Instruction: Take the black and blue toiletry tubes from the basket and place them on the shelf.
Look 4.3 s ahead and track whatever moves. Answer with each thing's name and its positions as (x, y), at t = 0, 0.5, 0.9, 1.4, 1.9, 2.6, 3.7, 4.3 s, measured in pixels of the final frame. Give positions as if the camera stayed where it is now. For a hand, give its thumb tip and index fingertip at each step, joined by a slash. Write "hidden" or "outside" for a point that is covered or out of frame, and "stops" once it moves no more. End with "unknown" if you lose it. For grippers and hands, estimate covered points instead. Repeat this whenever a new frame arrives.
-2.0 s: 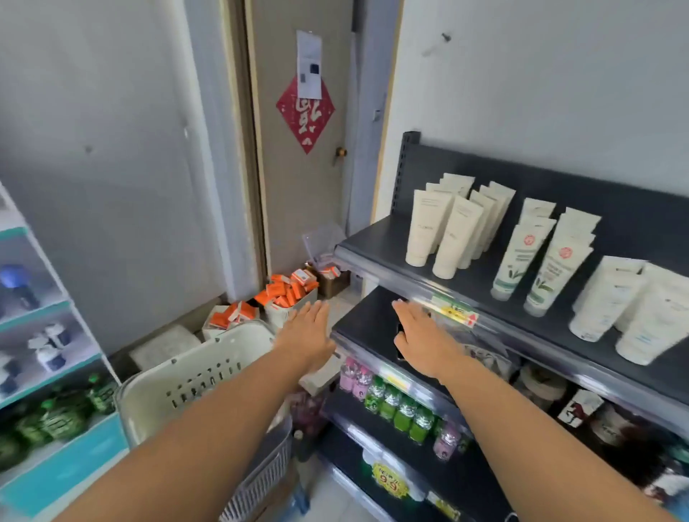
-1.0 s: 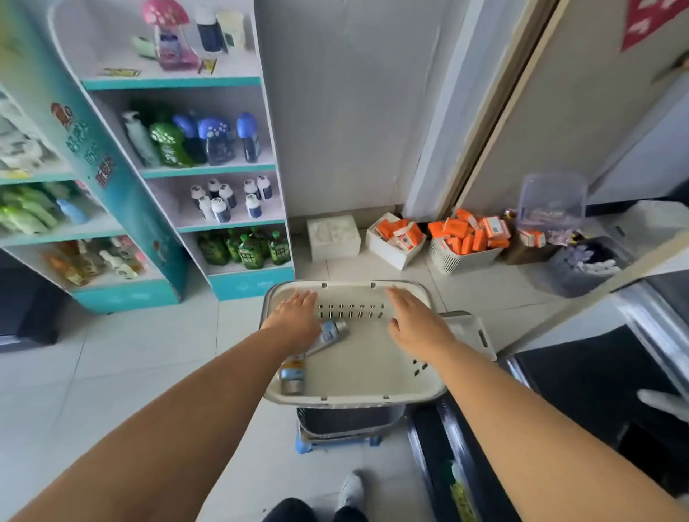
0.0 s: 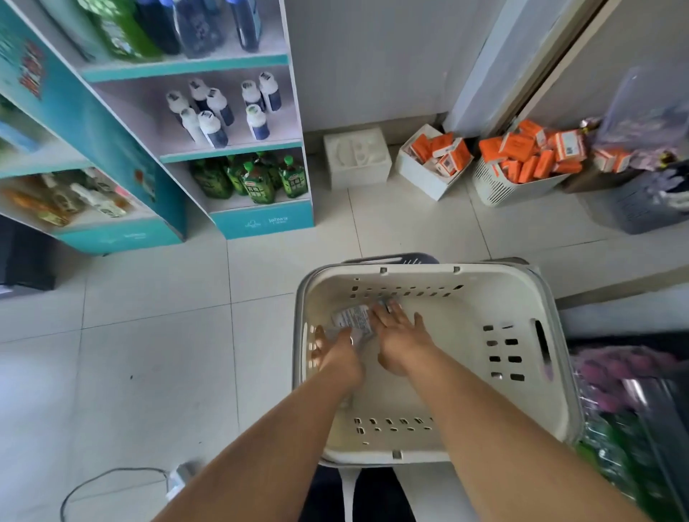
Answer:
Nivea Men tube with orange and blue bands: (349, 373) (354, 356) (370, 342) (506, 338) outside hidden hidden hidden
Nivea Men tube with orange and blue bands: (355, 321) (394, 362) (403, 357) (521, 349) outside hidden hidden hidden
left hand: (351, 363)/(348, 325) (351, 384)/(334, 348) (383, 369)/(374, 346) (496, 360)/(494, 323) outside unknown
right hand: (389, 347)/(371, 306) (398, 375)/(411, 353) (400, 355)/(399, 349) (537, 325)/(522, 311) outside unknown

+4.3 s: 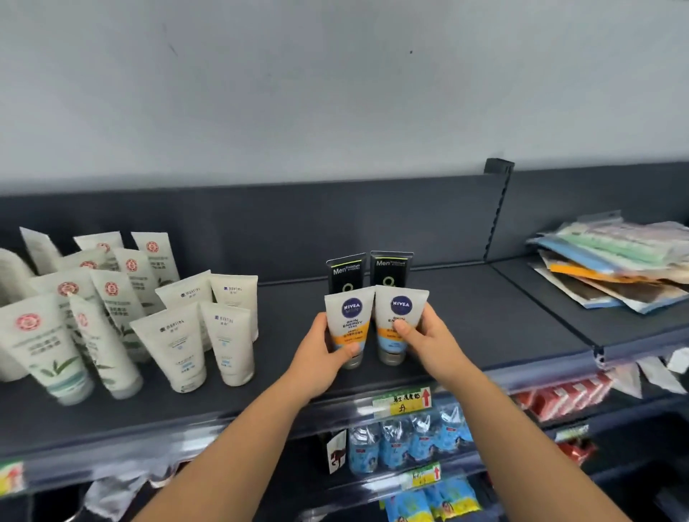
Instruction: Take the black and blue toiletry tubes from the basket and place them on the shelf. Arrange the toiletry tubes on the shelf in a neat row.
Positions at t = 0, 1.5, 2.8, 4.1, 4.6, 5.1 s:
Nivea Men tube with orange and blue bands: (396, 323) (412, 322) hidden hidden hidden hidden
left hand: (360, 344)/(348, 315) (291, 399)/(276, 358) outside outside outside outside
right hand: (395, 322)/(393, 301) (414, 308)/(426, 282) outside outside outside outside

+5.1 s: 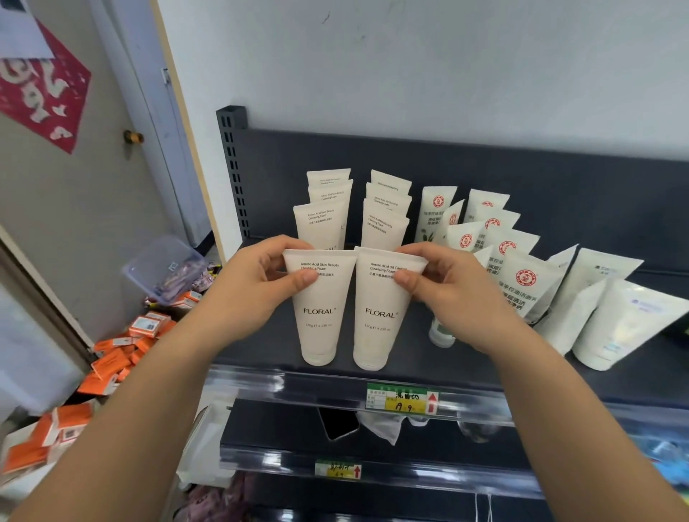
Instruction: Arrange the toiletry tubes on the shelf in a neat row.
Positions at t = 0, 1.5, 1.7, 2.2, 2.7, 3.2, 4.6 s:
white FLORAL cleanser tube: (320, 227) (320, 227) (323, 230) (325, 237) (327, 240) (326, 241) (333, 238)
white FLORAL cleanser tube: (383, 229) (383, 229) (378, 236) (394, 246) (394, 244) (393, 243) (394, 233)
left hand: (315, 273)/(318, 257) (316, 194)/(308, 178) (329, 226)/(332, 206) (328, 243)/(338, 233) (330, 250)/(344, 240) (327, 253)/(344, 238) (334, 268)/(328, 260)
right hand: (395, 269)/(386, 257) (384, 179)/(386, 174) (378, 225)/(395, 223) (400, 251)/(408, 258) (397, 250)/(395, 258) (397, 251)/(398, 260) (387, 273)/(392, 265)

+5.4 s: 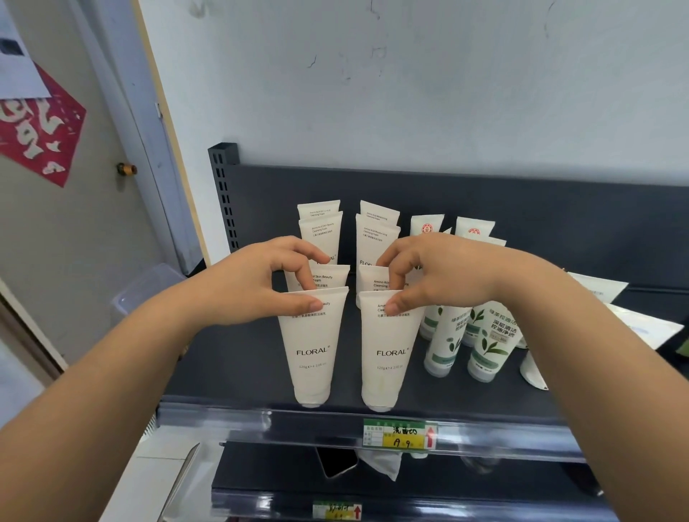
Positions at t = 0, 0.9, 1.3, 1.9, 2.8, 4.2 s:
white FLORAL cleanser tube: (375, 279) (375, 279) (389, 279) stops
white FLORAL cleanser tube: (322, 234) (322, 234) (322, 234) (322, 241) (323, 255) (317, 253)
white FLORAL cleanser tube: (376, 239) (376, 239) (376, 239) (373, 243) (383, 258) (387, 256)
white FLORAL cleanser tube: (319, 208) (319, 208) (319, 208) (319, 208) (319, 208) (321, 224)
left hand: (322, 306)/(315, 299) (320, 262)/(333, 250) (316, 271)/(331, 264) (325, 227)/(324, 212) (318, 259)/(336, 254) (320, 212)/(320, 193)
right hand: (380, 308)/(395, 303) (383, 263)/(375, 260) (395, 273)/(377, 271) (381, 236)/(391, 242) (399, 265)/(408, 273) (379, 216)/(386, 211)

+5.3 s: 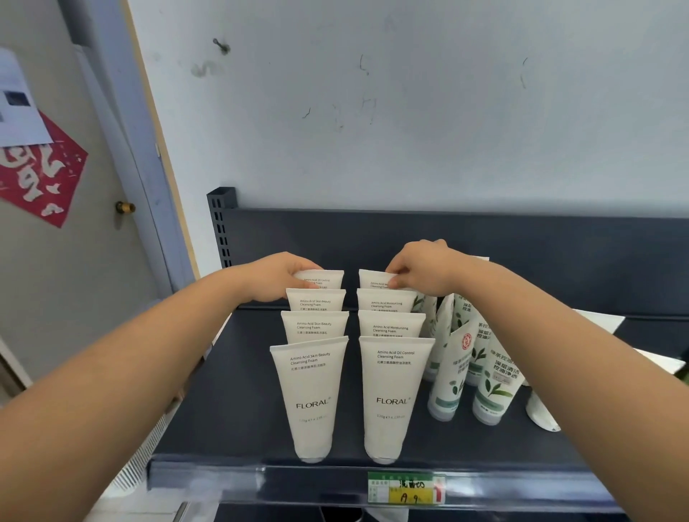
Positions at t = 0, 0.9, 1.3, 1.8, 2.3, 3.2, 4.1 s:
green tea cleanser tube with red logo: (452, 370) (452, 370) (452, 370) (452, 370) (462, 367) (480, 405) (478, 407)
green tea cleanser tube with red logo: (498, 384) (498, 384) (498, 384) (498, 384) (525, 378) (552, 411) (546, 414)
left hand: (319, 288)/(331, 282) (317, 274)/(331, 281) (318, 261)/(329, 260) (388, 238)/(393, 230) (478, 343)/(464, 306) (487, 366)/(486, 354) (486, 374)/(487, 362)
right hand: (387, 277)/(385, 280) (384, 280)/(381, 280) (392, 265)/(381, 264) (463, 265)/(451, 264) (500, 341)/(513, 335) (535, 369)/(551, 376) (544, 375)/(534, 378)

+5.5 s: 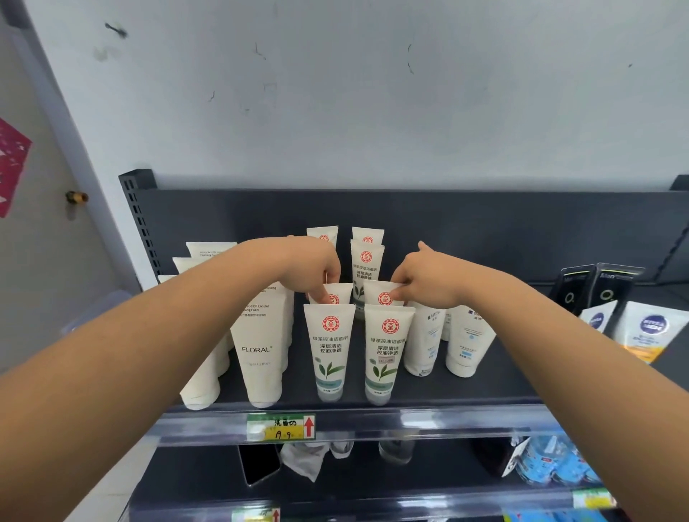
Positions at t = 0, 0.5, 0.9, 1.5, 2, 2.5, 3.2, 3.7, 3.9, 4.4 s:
green tea cleanser tube with red logo: hidden hidden hidden hidden hidden hidden (329, 261) (323, 271) (323, 275) (334, 279)
green tea cleanser tube with red logo: (366, 264) (366, 264) (366, 264) (366, 264) (366, 264) (366, 264) (366, 264) (365, 268) (370, 272) (373, 278)
left hand: (332, 300)/(327, 292) (329, 304)/(328, 299) (328, 304)/(328, 301) (356, 308)/(343, 296) (340, 324)/(327, 311) (338, 324)/(327, 312) (335, 229)/(332, 228) (328, 252)/(321, 250) (330, 258)/(331, 254) (344, 269)/(344, 269)
right hand: (390, 286)/(403, 293) (388, 294)/(402, 300) (387, 298)/(392, 305) (383, 286)/(378, 280) (372, 323)/(387, 314) (377, 324)/(383, 314) (384, 244)/(384, 246) (372, 253)/(375, 256) (378, 259)/(381, 259) (378, 271)/(381, 273)

